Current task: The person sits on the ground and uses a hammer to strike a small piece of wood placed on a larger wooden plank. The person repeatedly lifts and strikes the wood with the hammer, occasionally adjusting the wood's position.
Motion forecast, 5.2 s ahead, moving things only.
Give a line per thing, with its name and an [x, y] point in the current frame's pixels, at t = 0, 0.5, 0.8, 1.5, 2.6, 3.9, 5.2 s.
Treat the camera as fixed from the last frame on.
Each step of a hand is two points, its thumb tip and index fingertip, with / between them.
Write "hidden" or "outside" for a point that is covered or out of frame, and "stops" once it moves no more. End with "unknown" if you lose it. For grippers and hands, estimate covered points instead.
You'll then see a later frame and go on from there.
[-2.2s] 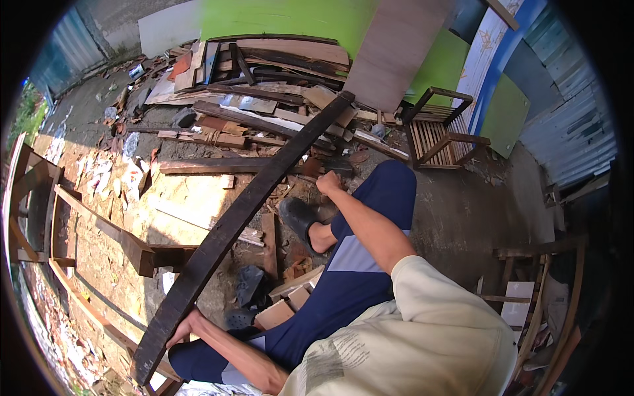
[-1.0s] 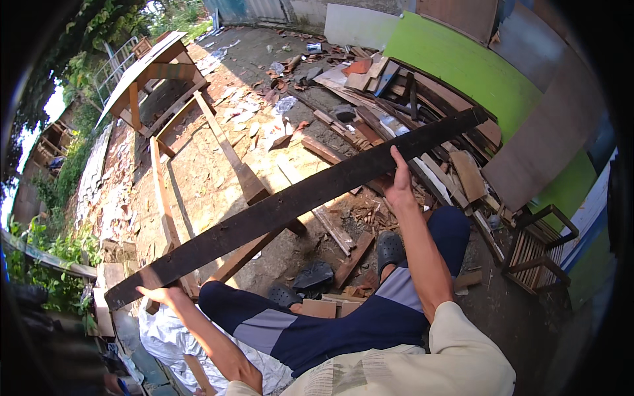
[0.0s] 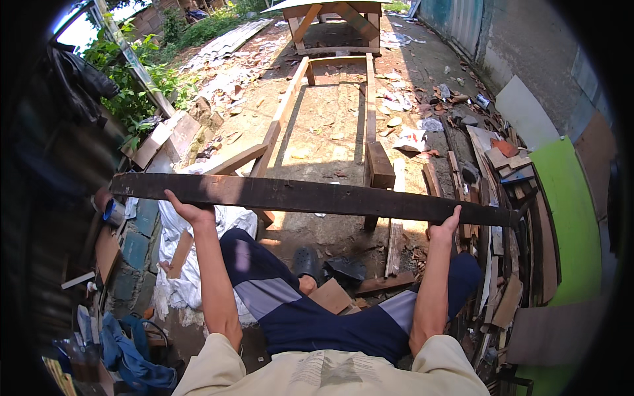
long dark wooden plank: [322, 198] [337, 182] [340, 167] outside hidden [355, 66] [510, 157]
left hand: [164, 191]/[179, 173] [204, 162]/[228, 143] [231, 115]/[250, 106] outside/[337, 12] outside [246, 197]/[270, 165] [502, 121]/[484, 168]
right hand: [461, 204]/[448, 199] [495, 219]/[483, 214] [488, 235]/[475, 229] outside unknown

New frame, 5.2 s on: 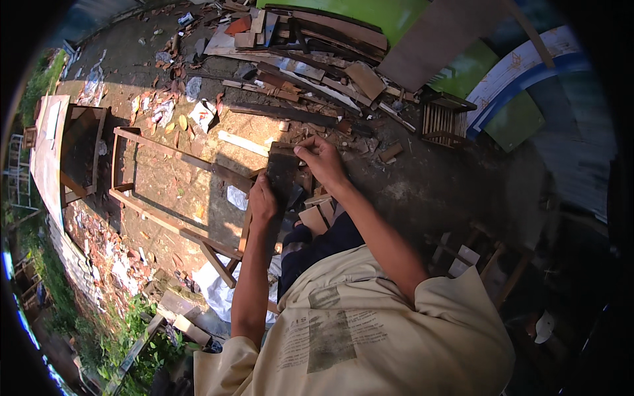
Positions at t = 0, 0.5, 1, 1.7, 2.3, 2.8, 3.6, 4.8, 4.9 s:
long dark wooden plank: [280, 178] [277, 169] [270, 175] [299, 175] [311, 191] [293, 145] [299, 151] stops
left hand: [262, 172]/[275, 174] [257, 167]/[270, 164] [253, 174]/[264, 179] [279, 169]/[285, 173] [295, 170]/[306, 183] [286, 145]/[283, 142] [299, 168]/[292, 156] [293, 177]/[284, 169] [293, 178]/[285, 169]
right hand: [295, 148]/[297, 148] [289, 141]/[291, 141] [288, 151]/[289, 150] [317, 149]/[319, 149] [329, 182]/[322, 153] [292, 128]/[302, 110] [299, 137]/[311, 129] [343, 132]/[342, 131] [341, 135]/[340, 133]

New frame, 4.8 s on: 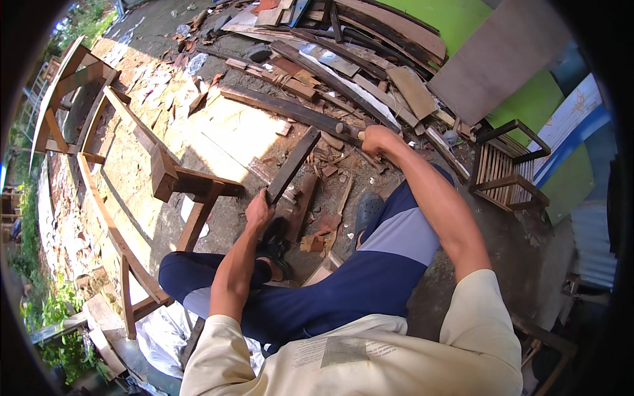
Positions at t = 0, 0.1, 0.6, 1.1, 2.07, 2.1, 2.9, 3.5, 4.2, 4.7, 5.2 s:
long dark wooden plank: [289, 170] [290, 169] [264, 166] [264, 165] [309, 172] [311, 171] [314, 170] [308, 156] [288, 141] [283, 138] [277, 133]
claw hammer with wooden handle: [355, 135] [353, 134] [322, 97] [339, 98] [402, 180] [401, 179] [375, 159] [390, 186] [397, 186] stops
left hand: [275, 206]/[266, 190] [275, 206]/[266, 190] [252, 209]/[239, 191] [252, 207]/[239, 192] [307, 195]/[290, 185] [309, 193]/[292, 184] [315, 182]/[302, 168] [309, 172]/[294, 163] [287, 157]/[273, 146] [283, 156]/[269, 147] [278, 153]/[263, 144]
right hand: [373, 146]/[371, 146] [369, 148]/[367, 148] [314, 107]/[316, 113] [325, 105]/[336, 115] [402, 190]/[410, 187] [401, 191]/[409, 188] [373, 167]/[381, 164] [392, 191]/[393, 185] [281, 206]/[288, 181] [322, 210]/[325, 188] [342, 208]/[317, 190]

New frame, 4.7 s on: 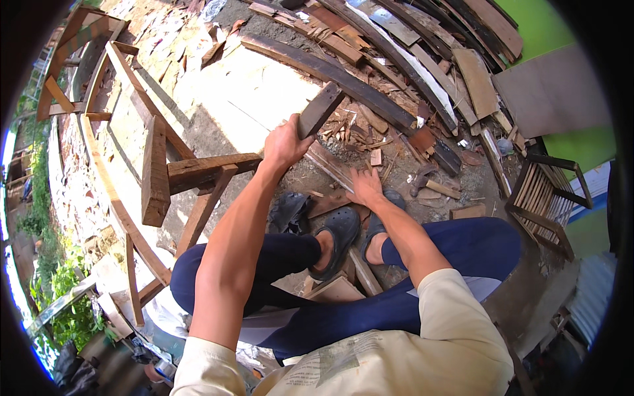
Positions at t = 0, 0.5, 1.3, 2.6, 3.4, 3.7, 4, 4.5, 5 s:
long dark wooden plank: [316, 114] [310, 109] [301, 100] [308, 111] [343, 133] [348, 152] [345, 164] [348, 165] [354, 162]
claw hammer with wooden handle: [434, 185] [434, 185] [434, 185] [434, 185] [434, 185] [434, 185] [428, 187] [423, 189] [423, 169]
short reddish-brown wood block: [330, 203] [330, 203] [331, 162] [299, 157] [343, 178] [346, 183] stops
left hand: [314, 139]/[297, 122] [307, 135]/[290, 119] [301, 125]/[281, 108] [306, 136]/[290, 117] [336, 160]/[324, 137] [344, 172]/[331, 160] [344, 181]/[331, 171] [344, 184]/[334, 167] [354, 179]/[340, 161]
right hand: [349, 196]/[356, 170] [370, 197]/[347, 173] [352, 192]/[356, 165] [302, 185]/[315, 156] [352, 210]/[362, 180] [398, 183]/[411, 165] [434, 194]/[440, 179] [422, 197]/[427, 183] [418, 173]/[426, 167]

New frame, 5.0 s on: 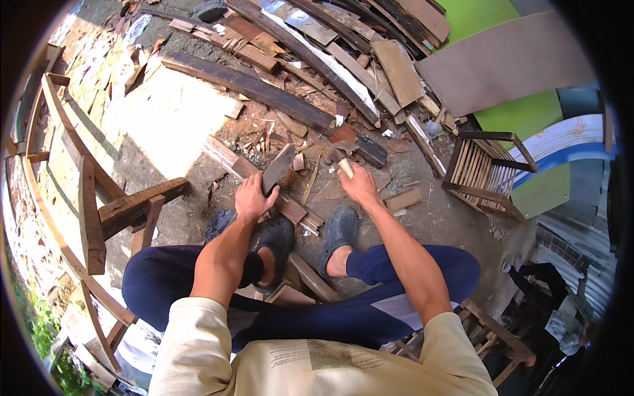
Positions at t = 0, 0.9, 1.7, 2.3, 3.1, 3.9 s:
claw hammer with wooden handle: [345, 166] [317, 164] [326, 163] [302, 128] [306, 143] [306, 132]
right hand: [339, 171]/[348, 163] [305, 165]/[307, 159] [315, 167]/[323, 164] [303, 138]/[309, 134] [311, 153]/[315, 145] [305, 145]/[312, 133]

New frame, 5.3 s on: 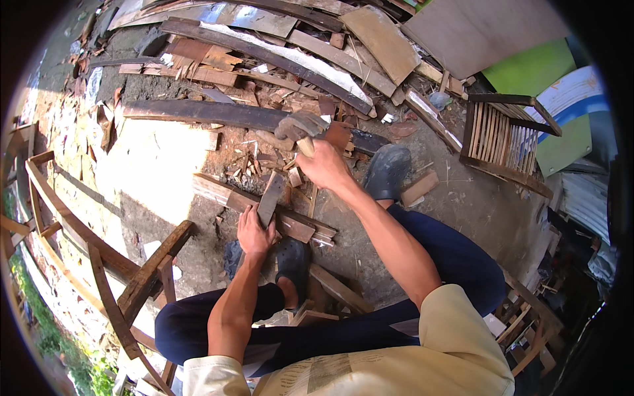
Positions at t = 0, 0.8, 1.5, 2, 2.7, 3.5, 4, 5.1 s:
long dark wooden plank: [268, 202] [270, 200] [270, 195] [270, 195] [262, 187] [268, 214] [291, 192] [281, 207]
claw hammer with wooden handle: [305, 142] [309, 174] [303, 153] [316, 157] [363, 185] [396, 217] [387, 223] [377, 238]
left hand: [272, 220]/[256, 204] [273, 218]/[257, 202] [276, 215]/[260, 202] [274, 216]/[257, 204] [271, 204]/[251, 196] [268, 203]/[264, 201] [288, 204]/[272, 194] [276, 234]/[266, 216]
right hand: [299, 154]/[305, 159] [307, 184]/[312, 186] [298, 167]/[303, 167] [310, 171]/[318, 169] [371, 204]/[371, 197] [382, 227]/[382, 216] [380, 238]/[380, 225] [379, 249]/[378, 240]

